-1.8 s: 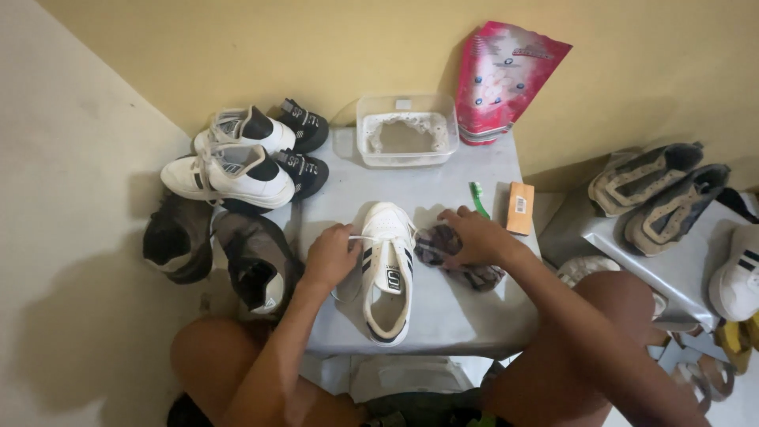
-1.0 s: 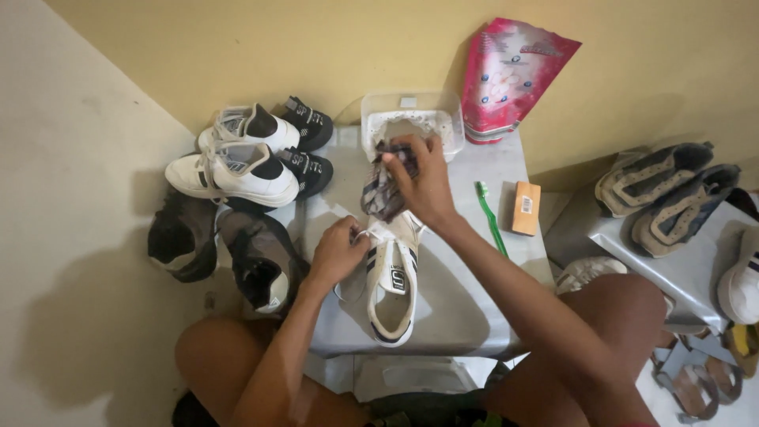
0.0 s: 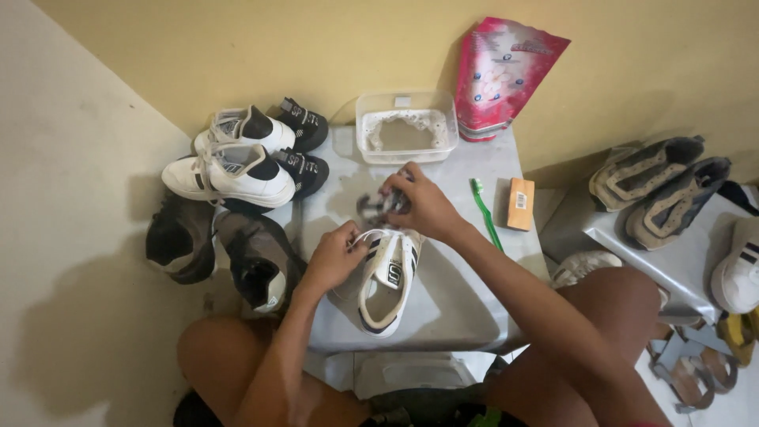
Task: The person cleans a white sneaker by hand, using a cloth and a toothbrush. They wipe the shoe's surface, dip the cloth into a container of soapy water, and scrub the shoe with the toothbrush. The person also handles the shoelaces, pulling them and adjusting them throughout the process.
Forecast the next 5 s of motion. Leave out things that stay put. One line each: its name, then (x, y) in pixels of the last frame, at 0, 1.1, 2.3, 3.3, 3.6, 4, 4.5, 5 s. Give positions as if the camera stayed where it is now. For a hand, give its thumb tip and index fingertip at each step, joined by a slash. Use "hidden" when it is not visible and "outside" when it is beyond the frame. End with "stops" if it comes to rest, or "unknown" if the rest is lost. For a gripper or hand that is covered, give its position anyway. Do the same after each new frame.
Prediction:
gray plaid cloth: (383, 204) (442, 181) (388, 362) (366, 259) (379, 213) (373, 234) (430, 205) (445, 234)
white sneaker with black stripes: (389, 270) (400, 264) (395, 261) (382, 274) (387, 260) (386, 261) (391, 266) (419, 278)
white shoelace: (372, 234) (363, 201) (383, 254) (407, 292) (398, 267) (395, 273) (384, 293) (404, 290)
left hand: (362, 248)/(358, 247) (339, 186)/(331, 164) (391, 260)/(378, 257) (441, 357)/(439, 340) (401, 336)/(397, 326) (393, 340)/(388, 326) (368, 343)/(363, 301) (396, 327)/(392, 301)
right hand: (388, 221)/(386, 191) (441, 181)/(464, 159) (393, 388)/(388, 356) (371, 279)/(361, 245) (396, 223)/(378, 203) (391, 239)/(376, 216) (437, 214)/(441, 189) (442, 262)/(452, 223)

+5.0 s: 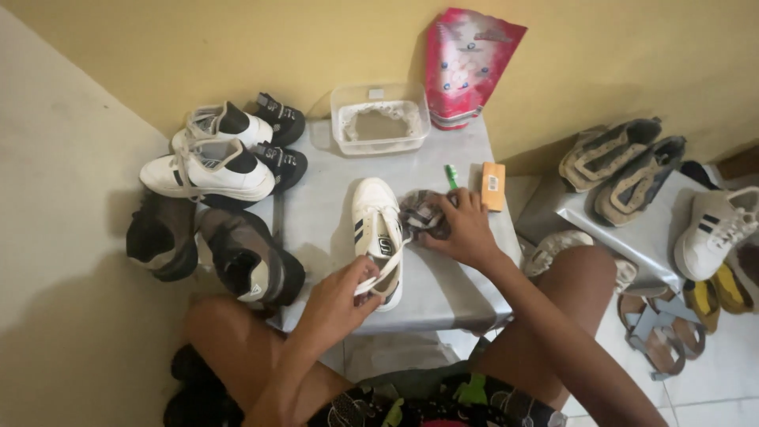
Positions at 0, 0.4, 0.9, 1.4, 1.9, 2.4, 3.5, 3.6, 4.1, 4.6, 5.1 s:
gray plaid cloth: (423, 213) (448, 217) stops
white shoelace: (385, 266) (391, 201) (349, 192) (369, 137) (391, 118) (399, 119) (387, 124) (379, 132) (379, 204) (390, 197) (388, 208)
left hand: (380, 301)/(375, 277) (416, 204)/(420, 188) (303, 126)/(304, 127) outside outside outside outside outside (369, 213)/(366, 205) (377, 253)/(378, 237) (382, 260)/(372, 260)
right hand: (423, 240)/(430, 202) (401, 230)/(407, 215) (475, 59)/(478, 85) outside outside outside outside outside (399, 208)/(399, 203) (420, 215)/(423, 191) (426, 225)/(418, 210)

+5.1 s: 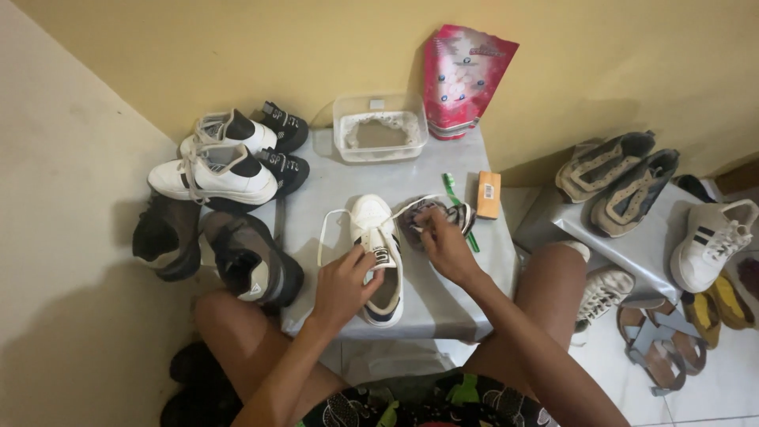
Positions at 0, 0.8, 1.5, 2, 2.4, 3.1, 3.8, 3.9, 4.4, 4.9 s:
white shoelace: (389, 217) (378, 229) (374, 231) (369, 234) (368, 233) (376, 232) (375, 235) (375, 236) (369, 236) (377, 219)
left hand: (381, 268)/(371, 268) (358, 248)/(362, 246) (362, 244)/(368, 239) (363, 241)/(366, 239) (359, 240)/(364, 232) (353, 240)/(358, 233) (362, 244)/(366, 238) (362, 243)/(367, 239) (369, 243)/(368, 241) (334, 245)/(336, 244)
right hand: (426, 234)/(418, 220) (394, 226)/(393, 222) (389, 231)/(389, 230) (383, 236)/(381, 234) (387, 231)/(386, 227) (401, 232)/(400, 227) (390, 243)/(391, 238) (391, 241)/(391, 239) (377, 241)/(374, 238) (421, 187)/(413, 179)

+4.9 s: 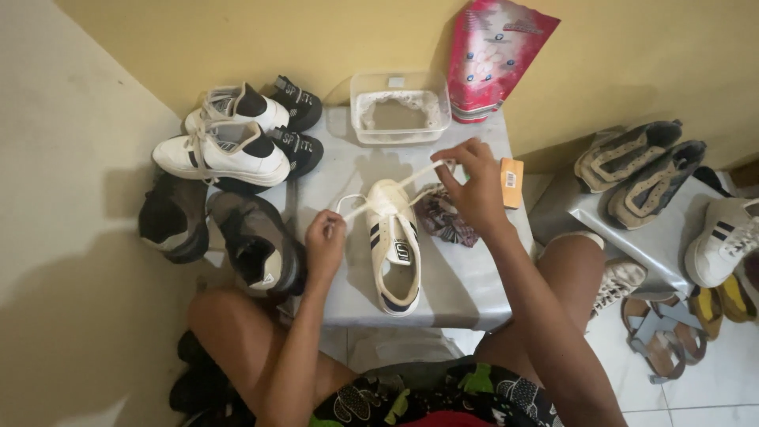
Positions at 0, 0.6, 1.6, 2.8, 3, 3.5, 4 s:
white shoelace: (388, 199) (391, 210) (379, 215) (389, 212) (388, 212) (390, 211) (397, 210)
left hand: (341, 224)/(342, 224) (376, 229)/(373, 231) (381, 226)/(378, 223) (384, 226)/(382, 226) (384, 224)/(381, 226) (385, 224)/(382, 229) (411, 265)/(386, 234)
right hand: (438, 168)/(431, 159) (430, 204)/(423, 155) (377, 222)/(380, 213) (391, 233)/(393, 223) (388, 234)/(392, 223) (390, 233)/(393, 224) (403, 237)/(408, 228)

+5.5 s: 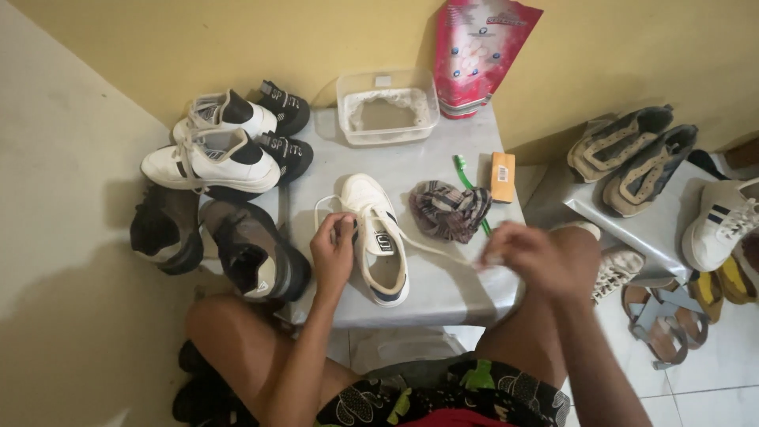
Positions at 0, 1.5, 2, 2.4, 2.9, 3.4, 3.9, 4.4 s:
white shoelace: (407, 238) (366, 208) (364, 206) (365, 209) (369, 216) (365, 212) stops
right hand: (494, 255)/(489, 255) (381, 204)/(370, 195) (375, 199)/(367, 195) (377, 219)/(375, 201) (377, 233)/(369, 206) (383, 209)/(379, 208) (379, 212)/(387, 217) (381, 215)/(386, 216)

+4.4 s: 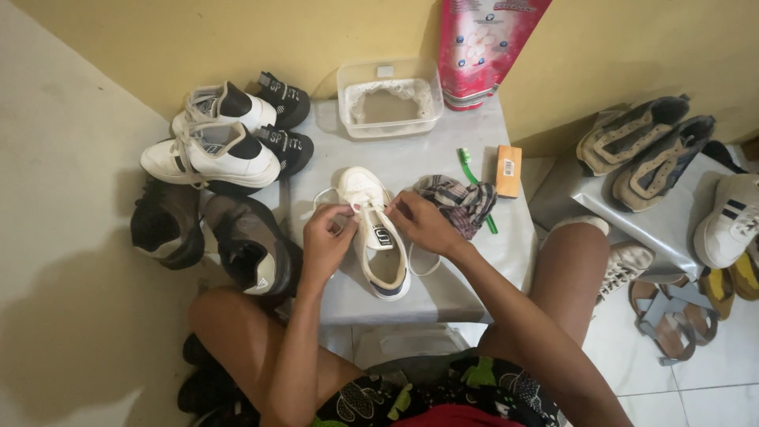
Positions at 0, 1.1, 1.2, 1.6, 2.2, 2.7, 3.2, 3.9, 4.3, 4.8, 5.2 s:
left hand: (357, 220)/(354, 212) (353, 205)/(351, 210) (354, 206)/(352, 209) (354, 206)/(353, 208) (367, 214)/(365, 207) (368, 214)/(368, 209) (368, 210)/(365, 211) (372, 216)/(357, 209) (379, 235)/(356, 217) (381, 230)/(359, 214) (368, 211)/(369, 206)
right hand: (387, 211)/(392, 212) (373, 221)/(375, 209) (367, 220)/(371, 206) (370, 212)/(374, 207) (378, 219)/(382, 220) (378, 218)/(377, 214) (375, 211)/(376, 212) (378, 215)/(380, 213) (382, 223)/(384, 220) (395, 240)/(397, 239) (411, 203)/(402, 196)

